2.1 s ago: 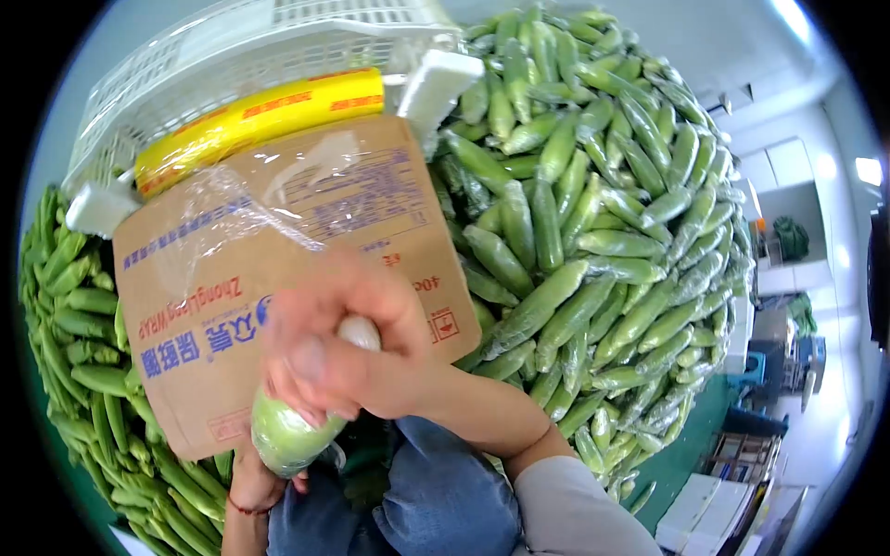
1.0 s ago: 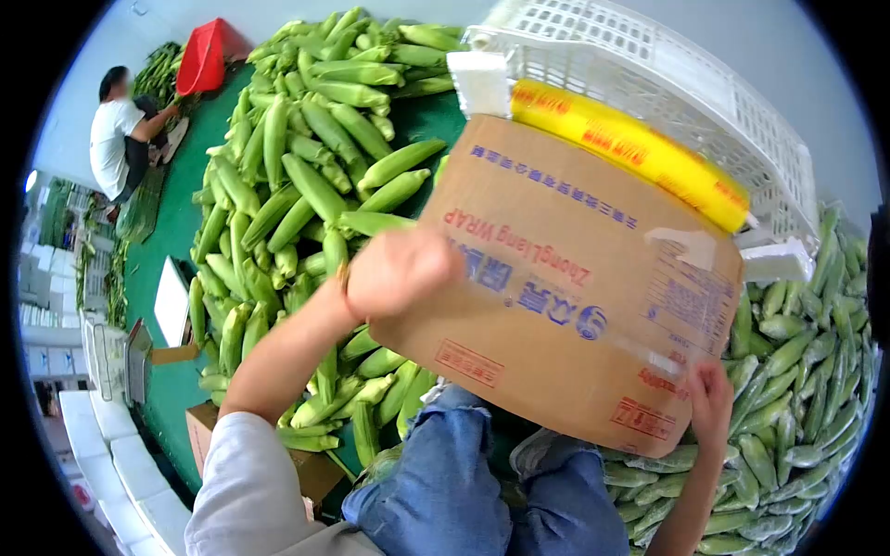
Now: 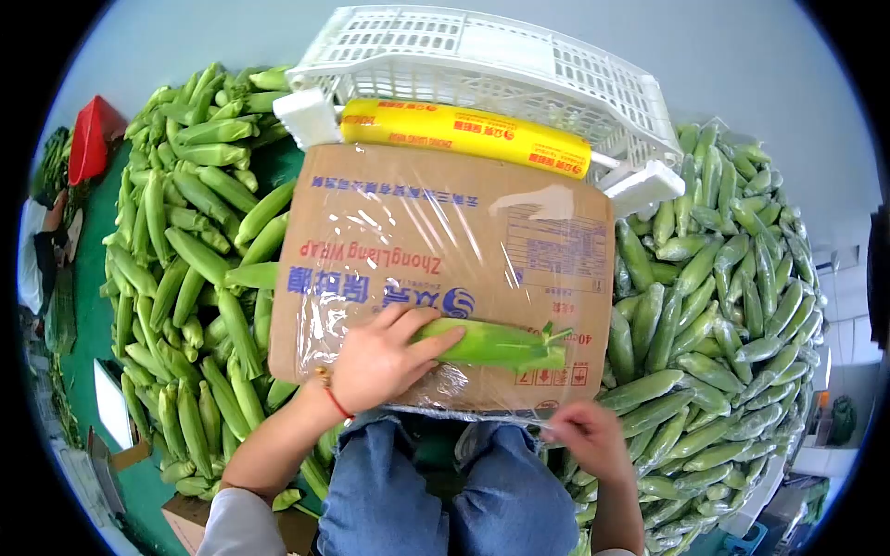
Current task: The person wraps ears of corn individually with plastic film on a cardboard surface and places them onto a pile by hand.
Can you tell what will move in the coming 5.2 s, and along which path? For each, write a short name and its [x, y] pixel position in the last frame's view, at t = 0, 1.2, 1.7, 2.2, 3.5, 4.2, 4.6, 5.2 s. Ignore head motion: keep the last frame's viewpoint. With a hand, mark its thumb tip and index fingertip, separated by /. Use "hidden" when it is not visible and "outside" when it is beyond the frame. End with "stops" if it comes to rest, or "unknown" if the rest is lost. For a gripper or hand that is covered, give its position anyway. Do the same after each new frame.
green ear of corn: [484, 345] [449, 263] [497, 368] [450, 329] hidden hidden hidden hidden
green ear of corn: [239, 331] [239, 331] [239, 331] [239, 331] [239, 331] [221, 336] [462, 355] [445, 313]
left hand: [427, 363]/[454, 329] [435, 234]/[441, 172] [470, 302]/[486, 248] [348, 266]/[365, 263] [332, 315]/[330, 311] [215, 343]/[229, 332] [408, 375]/[425, 341] [332, 275]/[336, 269]
right hand: [570, 410]/[568, 412] [452, 297]/[460, 250] [514, 368]/[466, 367] [500, 365]/[526, 305] [578, 326]/[576, 327] [550, 386]/[548, 389] [545, 397]/[549, 397] [481, 318]/[499, 291]

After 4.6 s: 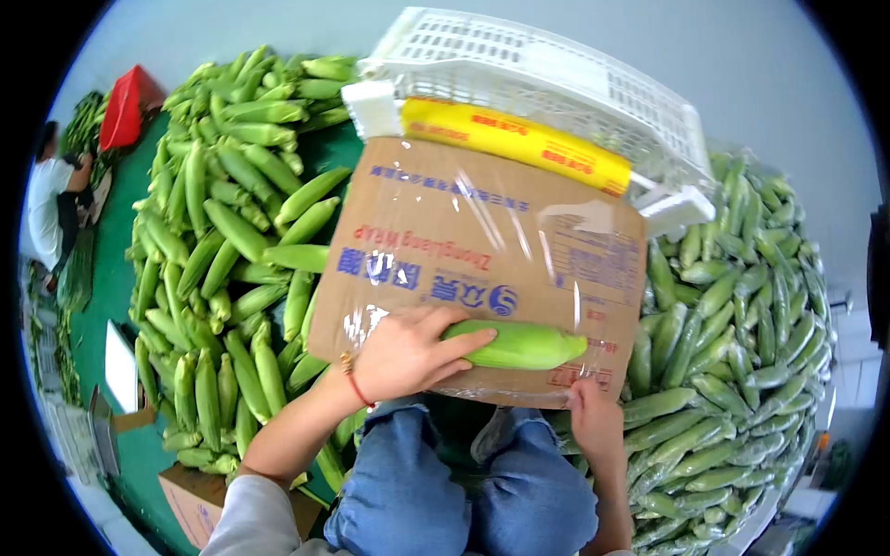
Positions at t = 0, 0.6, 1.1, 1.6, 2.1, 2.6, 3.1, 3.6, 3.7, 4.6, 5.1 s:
green ear of corn: [512, 345] [492, 307] [509, 337] [474, 354] [517, 347] [545, 365] [643, 367] hidden hidden hidden hidden
green ear of corn: [268, 375] [268, 375] [268, 375] [268, 375] [268, 375] [268, 375] [268, 375] [268, 375] [267, 372] [254, 340] [532, 322]
left hand: [456, 361]/[477, 329] [392, 259]/[396, 254] [497, 321]/[491, 260] [485, 224]/[500, 187] [501, 272]/[517, 236] [453, 336]/[481, 383] [568, 402]/[606, 361] [442, 242]/[442, 198] [434, 205]/[435, 191] [243, 350]/[259, 336] [483, 342]/[510, 303]
right hand: [573, 397]/[576, 397] [525, 315]/[544, 291] [509, 333]/[525, 314] [496, 375]/[502, 335] [545, 337]/[478, 379] [634, 310]/[619, 283] [652, 363]/[631, 346] [592, 299]/[599, 275] [571, 273]/[574, 265] [566, 383]/[564, 384] [568, 375]/[577, 359]

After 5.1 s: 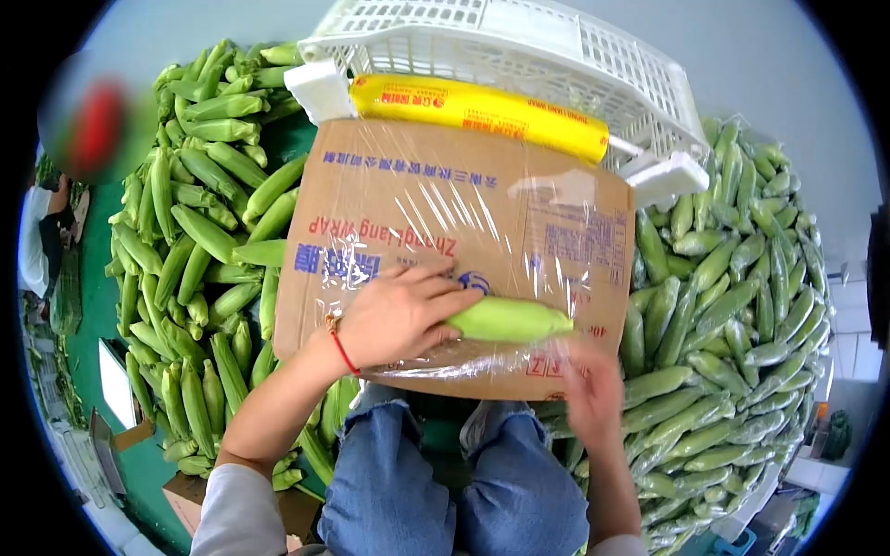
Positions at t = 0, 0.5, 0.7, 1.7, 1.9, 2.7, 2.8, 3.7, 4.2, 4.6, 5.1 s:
green ear of corn: [498, 320] [440, 285] [463, 279] [424, 431] [516, 350] [604, 336] [691, 335] hidden hidden hidden hidden
green ear of corn: hidden hidden hidden hidden hidden hidden hidden hidden hidden [290, 368] [422, 328]
left hand: [450, 338]/[477, 293] [377, 205]/[377, 211] [469, 248]/[455, 233] [448, 207]/[458, 165] [481, 264]/[491, 213] [468, 364]/[470, 346] [490, 391]/[487, 333] [395, 222]/[398, 190] [324, 396]/[322, 389] [282, 377]/[280, 367] [359, 374]/[349, 317]
right hand: [548, 370]/[558, 351] [508, 273]/[518, 258] [513, 262]/[521, 264] [475, 439]/[484, 389] [541, 377]/[517, 370] [645, 286]/[635, 260] [654, 297]/[638, 260] [561, 289]/[570, 262] [565, 374]/[566, 376] stops

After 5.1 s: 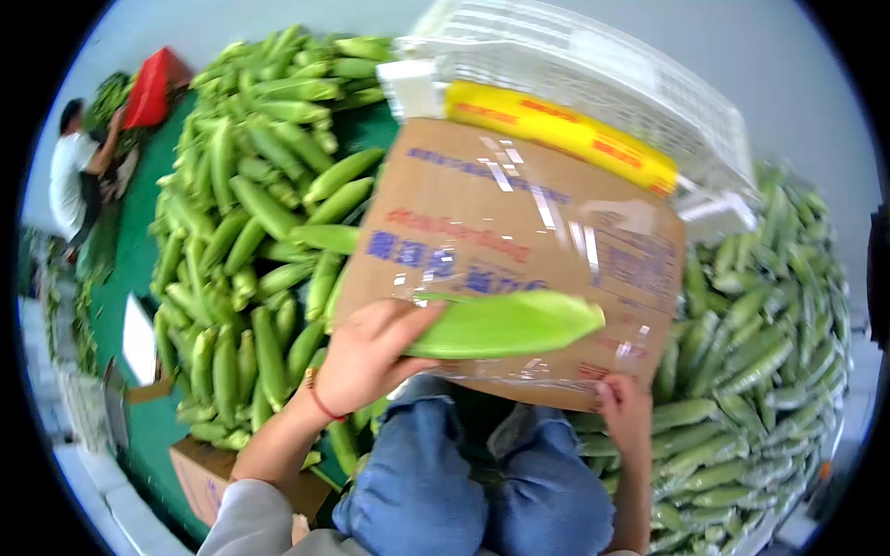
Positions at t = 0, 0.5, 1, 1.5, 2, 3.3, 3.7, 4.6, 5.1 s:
green ear of corn: [498, 325] [529, 297] [545, 307] [541, 280] [521, 263] [615, 381] [645, 323] hidden hidden
left hand: [427, 363]/[431, 307] [490, 364]/[491, 301] [542, 279]/[531, 266] [543, 251]/[536, 220] [529, 226]/[544, 174] [514, 353]/[513, 385] [655, 379]/[638, 300] [461, 208]/[462, 199] [360, 379]/[346, 357]
right hand: [602, 388]/[604, 388] [573, 309]/[592, 285] [569, 292]/[584, 294] [547, 309]/[573, 272] [539, 284]/[550, 242] [692, 361]/[698, 327] [610, 384]/[628, 314] [634, 303]/[634, 300] [598, 403]/[597, 403]

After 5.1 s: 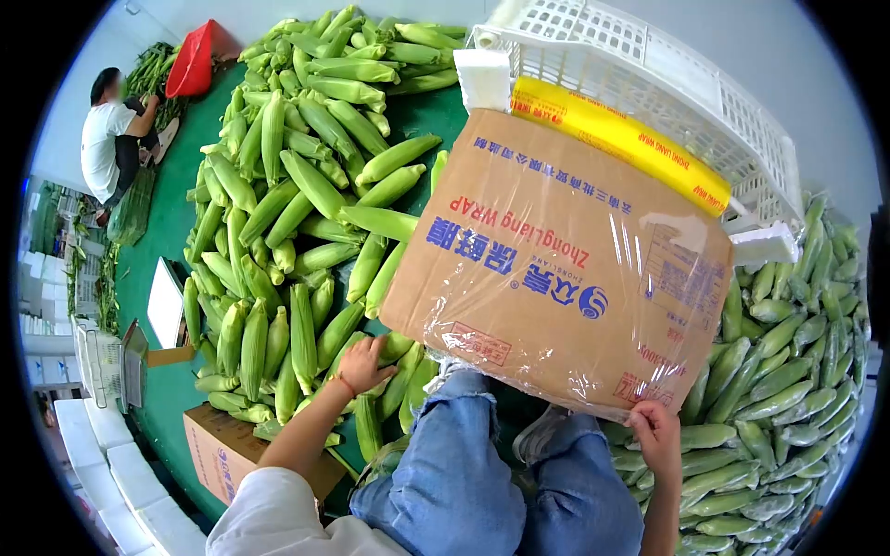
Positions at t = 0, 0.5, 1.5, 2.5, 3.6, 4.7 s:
green ear of corn: [389, 349] [287, 281] [587, 304] [582, 327] [636, 359] [720, 396]
left hand: [395, 367]/[384, 344] [263, 276]/[304, 267] [478, 313]/[480, 301] [578, 343]/[581, 301] [637, 300]/[659, 238] [653, 378]/[648, 318]
right hand: [634, 416]/[633, 416] [635, 410]/[631, 410] [628, 321]/[643, 303] [579, 359]/[601, 308] [648, 359]/[593, 390] [702, 413]/[689, 394]

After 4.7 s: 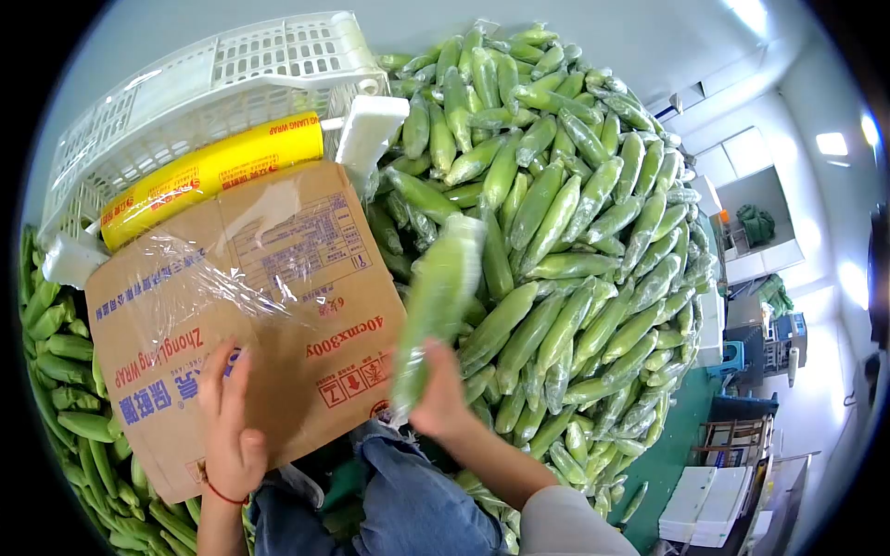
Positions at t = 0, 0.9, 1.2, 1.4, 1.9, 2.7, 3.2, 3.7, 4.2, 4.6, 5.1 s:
green ear of corn: [180, 537] [180, 537] [180, 537] [180, 537] [201, 550] [245, 382] [223, 374] [231, 387] [217, 394] [266, 415] [238, 393]
left hand: [256, 423]/[238, 356] [163, 445]/[154, 444] [248, 529]/[225, 518] [247, 537]/[218, 532] outside/[183, 548] [236, 430]/[213, 383] [163, 330]/[164, 330] [193, 338]/[152, 288] [176, 290]/[171, 247] [194, 382]/[156, 327] [148, 386]/[157, 370]
right hand: [426, 346]/[404, 335] [368, 343]/[368, 345] [367, 381]/[371, 381] [373, 378]/[376, 377] [366, 381]/[368, 382] [274, 386]/[262, 346] [239, 354]/[244, 339] [248, 413]/[225, 371] [234, 420]/[209, 374] [262, 385]/[247, 425] [259, 404]/[241, 347]

